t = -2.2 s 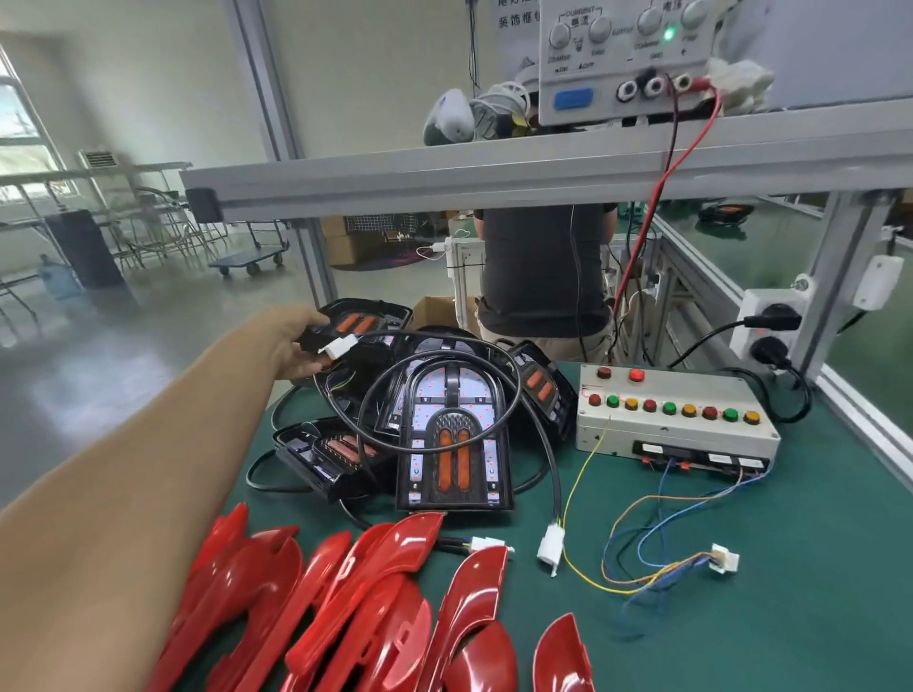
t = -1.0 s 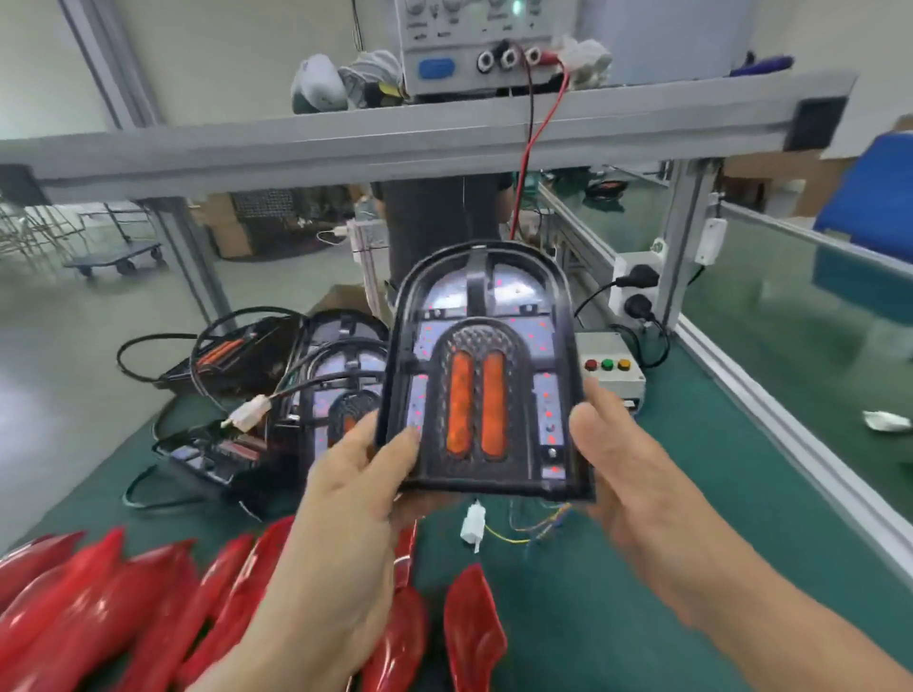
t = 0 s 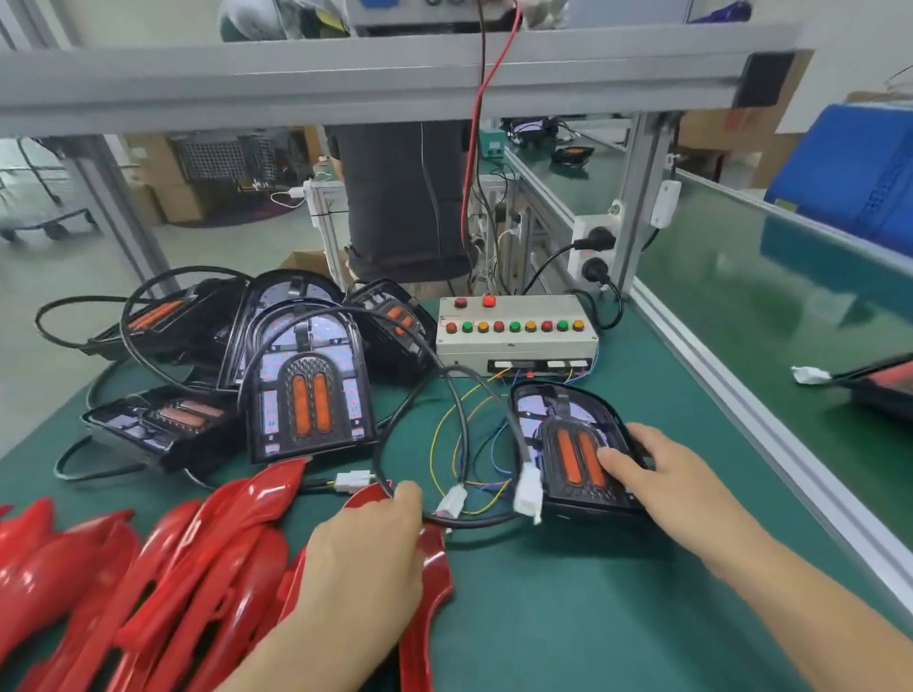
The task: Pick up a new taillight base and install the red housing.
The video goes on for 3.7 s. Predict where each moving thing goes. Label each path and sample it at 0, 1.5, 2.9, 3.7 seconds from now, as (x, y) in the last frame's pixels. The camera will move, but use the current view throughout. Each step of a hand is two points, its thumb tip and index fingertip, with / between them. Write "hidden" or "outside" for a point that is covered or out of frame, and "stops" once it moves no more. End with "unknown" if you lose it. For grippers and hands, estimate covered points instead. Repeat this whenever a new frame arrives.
curved red housing piece: (427, 592) (610, 419) (610, 408) (617, 415)
left hand: (424, 527)/(415, 508) (486, 392)/(495, 384) (571, 360)/(562, 365) (583, 360)/(579, 362)
right hand: (598, 444)/(596, 433) (610, 447)/(619, 458) (613, 461)/(619, 406) (612, 484)/(600, 454)

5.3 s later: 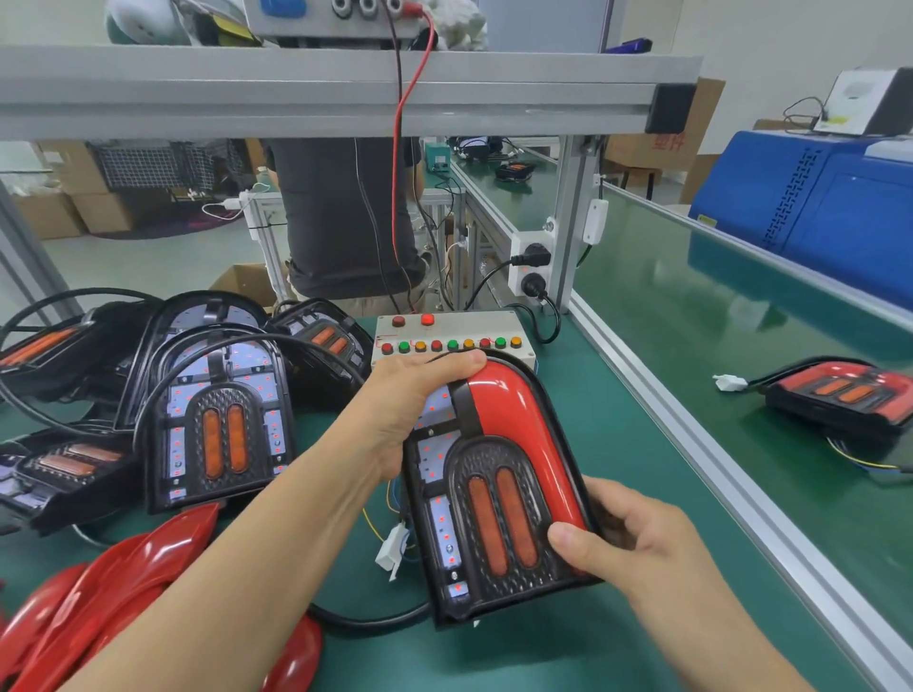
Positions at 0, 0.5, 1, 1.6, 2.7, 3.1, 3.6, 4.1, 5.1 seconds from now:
black taillight base with cable: (495, 489) (501, 495) hidden hidden (504, 499) (504, 499) (506, 492) (541, 477) (530, 457)
curved red housing piece: (531, 435) (534, 441) hidden hidden (538, 448) (538, 448) (565, 456) (569, 448) (564, 412)
curved red housing piece: hidden hidden hidden hidden (389, 403) (496, 420) (524, 467) (485, 460) (480, 467)
right hand: (543, 539)/(533, 485) (532, 476)/(513, 481) unknown

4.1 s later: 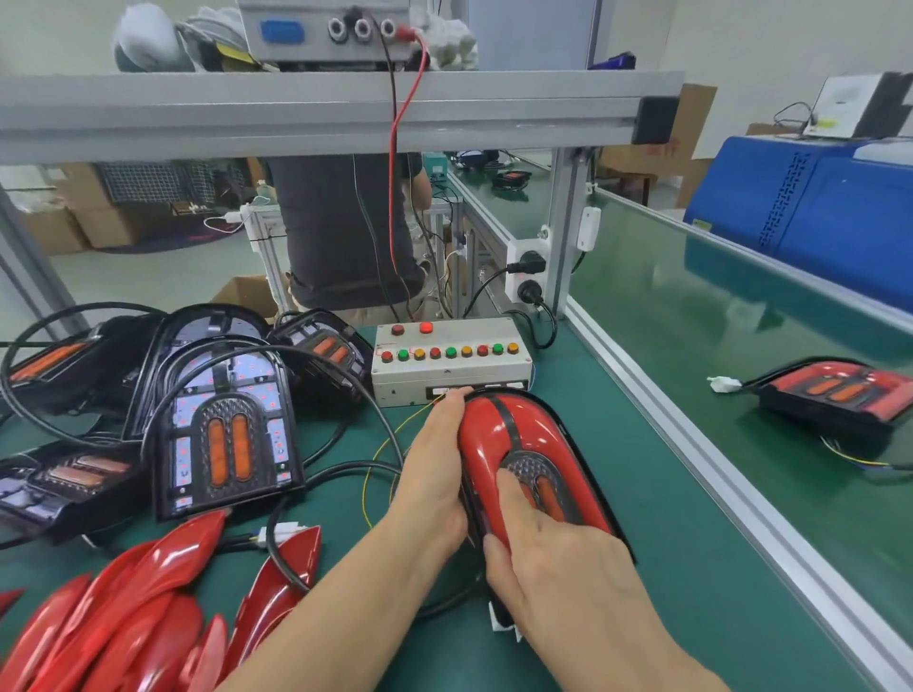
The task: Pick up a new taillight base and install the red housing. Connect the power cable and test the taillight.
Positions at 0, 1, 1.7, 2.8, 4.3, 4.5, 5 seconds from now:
black taillight base with cable: (535, 478) (522, 457) (555, 470) (562, 471) (728, 387) (676, 421) (610, 446)
curved red housing piece: (562, 449) (555, 415) (588, 423) (596, 420) (774, 377) (722, 407) (646, 440)
curved red housing piece: (482, 464) (478, 471) (502, 484) (503, 478) (681, 356) (634, 397) (560, 436)
left hand: (476, 387)/(497, 401) (449, 374)/(444, 365) (483, 397)/(487, 400) (474, 382)/(484, 378) (406, 391)/(423, 381) (372, 326)/(392, 329) (469, 346)/(494, 328)
right hand: (493, 592)/(518, 507) (570, 547)/(546, 526) (554, 611)/(546, 514) (563, 597)/(571, 509) (909, 373)/(763, 334) (751, 351)/(671, 367) (619, 396)/(616, 365)

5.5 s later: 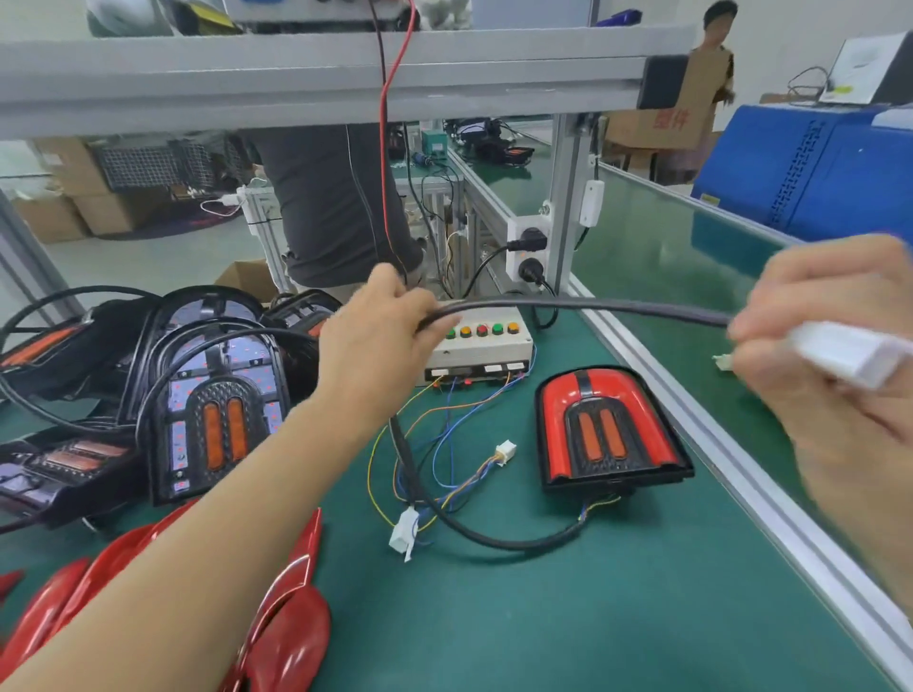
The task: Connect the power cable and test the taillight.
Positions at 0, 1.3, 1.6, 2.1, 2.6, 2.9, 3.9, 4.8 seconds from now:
black taillight base with cable: (609, 428) (609, 428) (609, 428) (609, 428) (609, 430) (645, 397) (593, 425) (594, 421)
curved red housing piece: (645, 417) (645, 417) (645, 417) (645, 417) (644, 412) (696, 383) (636, 403) (635, 402)
curved red housing piece: (556, 421) (556, 421) (556, 421) (556, 421) (562, 423) (605, 375) (552, 415) (551, 413)
white test connector with colored wires: (505, 452) (495, 422) (487, 434) (492, 435) (496, 465) (491, 468) (504, 486) (504, 486)
left hand: (454, 306)/(432, 310) (496, 430)/(507, 420) (489, 447)/(502, 430) (488, 440)/(492, 401) (495, 456)/(505, 459) (483, 447)/(497, 448) (375, 353)/(382, 329) (483, 380)/(506, 310)
right hand: (681, 326)/(697, 330) (531, 416)/(519, 415) (513, 419)/(511, 416) (509, 426)/(507, 426) (629, 411)/(618, 433) (681, 404)/(647, 396) (655, 415)/(598, 422) (654, 420)/(607, 420)

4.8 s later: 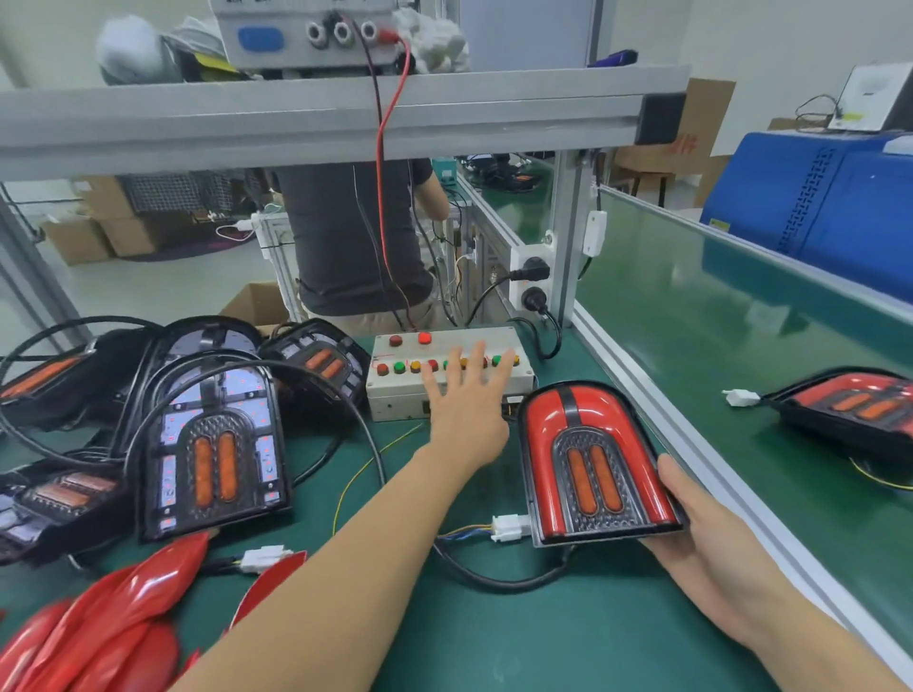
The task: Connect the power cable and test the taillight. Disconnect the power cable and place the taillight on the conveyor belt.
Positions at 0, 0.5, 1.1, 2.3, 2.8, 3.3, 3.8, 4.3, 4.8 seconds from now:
black taillight base with cable: (592, 464) (594, 464) (599, 464) (604, 463) (602, 464) (602, 464) (619, 469) (619, 469) (611, 466)
curved red housing piece: (632, 447) (636, 446) (640, 447) (649, 448) (643, 451) (639, 445) (655, 460) (655, 460) (646, 448)
curved red housing piece: (544, 457) (546, 455) (551, 454) (557, 452) (554, 455) (560, 457) (565, 443) (565, 443) (572, 456)
white test connector with colored wires: (498, 529) (498, 529) (498, 529) (498, 529) (498, 529) (500, 531) (496, 525) (498, 535) (477, 526)
left hand: (481, 413)/(504, 342) (496, 422)/(495, 350) (482, 419)/(497, 354) (482, 399)/(499, 351) (484, 401)/(497, 352) (511, 543)/(519, 515) (494, 524)/(513, 524) (480, 504)/(499, 513) (441, 468)/(426, 474)
right hand: (656, 464)/(606, 461) (657, 461)/(605, 460) (659, 461)/(613, 452) (665, 463)/(622, 454) (660, 455)/(616, 451) (644, 430)/(647, 410) (496, 527)/(505, 500) (488, 530)/(501, 517) (610, 447)/(630, 402)

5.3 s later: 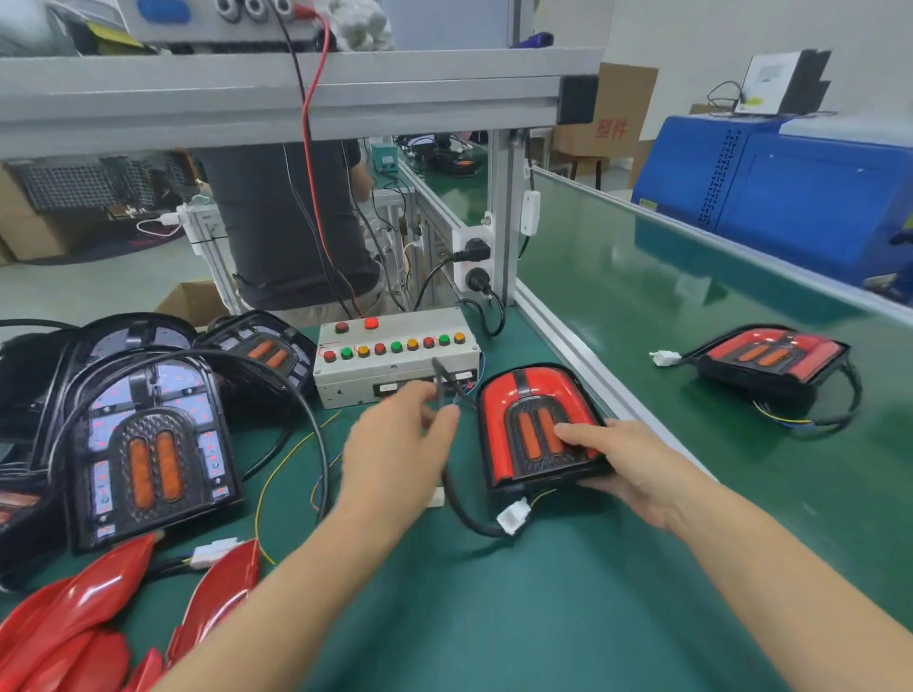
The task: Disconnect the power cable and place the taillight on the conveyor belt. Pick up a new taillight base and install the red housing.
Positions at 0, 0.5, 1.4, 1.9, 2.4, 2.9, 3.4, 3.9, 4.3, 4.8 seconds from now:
black taillight base with cable: (539, 425) (562, 412) (884, 409) (884, 415) hidden hidden hidden hidden hidden hidden
curved red housing piece: (573, 405) (602, 395) outside outside hidden hidden hidden hidden hidden hidden
curved red housing piece: (495, 422) (534, 396) (867, 376) (857, 385) hidden hidden hidden hidden hidden hidden
black taillight base with cable: (151, 451) (151, 451) (151, 451) (151, 451) (151, 451) (151, 451) (159, 443) (289, 389) (458, 444) (466, 456)
left hand: (450, 397)/(447, 395) (635, 509)/(591, 451) (529, 533)/(514, 539) (463, 548)/(456, 531) (320, 462)/(336, 466) (142, 403)/(73, 362) (135, 366)/(110, 355) (249, 267)/(265, 255) (269, 365)/(270, 348) (292, 550)/(219, 562)
right hand: (550, 433)/(551, 436) (577, 417)/(566, 428) outside outside (647, 320)/(652, 322) (451, 491)/(438, 450) (418, 500)/(405, 456) (320, 450)/(365, 339) (481, 435)/(463, 431) (486, 440)/(478, 433)

